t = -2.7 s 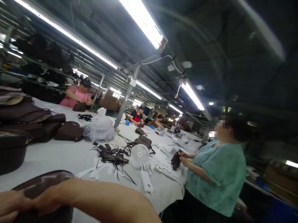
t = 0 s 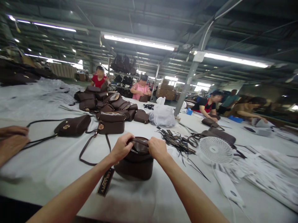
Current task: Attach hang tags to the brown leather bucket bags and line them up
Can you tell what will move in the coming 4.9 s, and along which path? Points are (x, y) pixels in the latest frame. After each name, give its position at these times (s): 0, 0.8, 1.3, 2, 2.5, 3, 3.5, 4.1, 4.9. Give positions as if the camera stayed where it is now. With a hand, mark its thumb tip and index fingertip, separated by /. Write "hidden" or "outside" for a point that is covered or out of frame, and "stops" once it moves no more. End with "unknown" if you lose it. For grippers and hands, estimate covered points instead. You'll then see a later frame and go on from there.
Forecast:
brown leather bucket bag with hang tag: (135, 162) (138, 163) (131, 164) (125, 165) (125, 180) (146, 178) (149, 172) (151, 175) (159, 179)
left hand: (131, 143)/(134, 143) (149, 157)/(154, 155) (149, 163)/(150, 165) (141, 165)/(143, 166) (129, 152)/(129, 154) (129, 159)/(129, 161) (134, 169)/(140, 158) (152, 180)/(155, 163) (166, 181)/(170, 172)
right hand: (148, 147)/(147, 147) (157, 147)/(154, 139) (151, 165)/(148, 165) (135, 166)/(138, 160) (136, 171)/(139, 174) (162, 169)/(163, 165) (169, 163)/(172, 158) (159, 163)/(157, 164) (165, 173)/(164, 172)

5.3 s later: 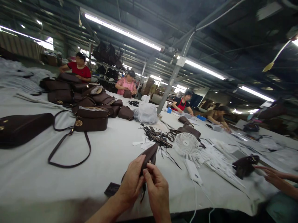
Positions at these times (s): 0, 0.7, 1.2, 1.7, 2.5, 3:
left hand: (144, 176)/(145, 158) (138, 165)/(146, 155) (144, 163)/(148, 158) (137, 154)/(138, 157) (137, 151)/(137, 151) (136, 149)/(132, 149)
right hand: (145, 171)/(144, 165) (153, 163)/(149, 156) (146, 161)/(145, 160) (146, 161)/(145, 160) (144, 157)/(145, 158) (146, 158)/(147, 159)

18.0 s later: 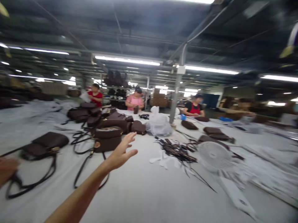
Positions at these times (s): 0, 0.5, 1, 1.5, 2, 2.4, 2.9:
brown leather bucket bag: (108, 139) (107, 141) (136, 162) (143, 173) stops
left hand: (133, 151)/(133, 133) (105, 138)/(105, 134) (128, 152)/(129, 152) (126, 169)/(125, 160) unknown

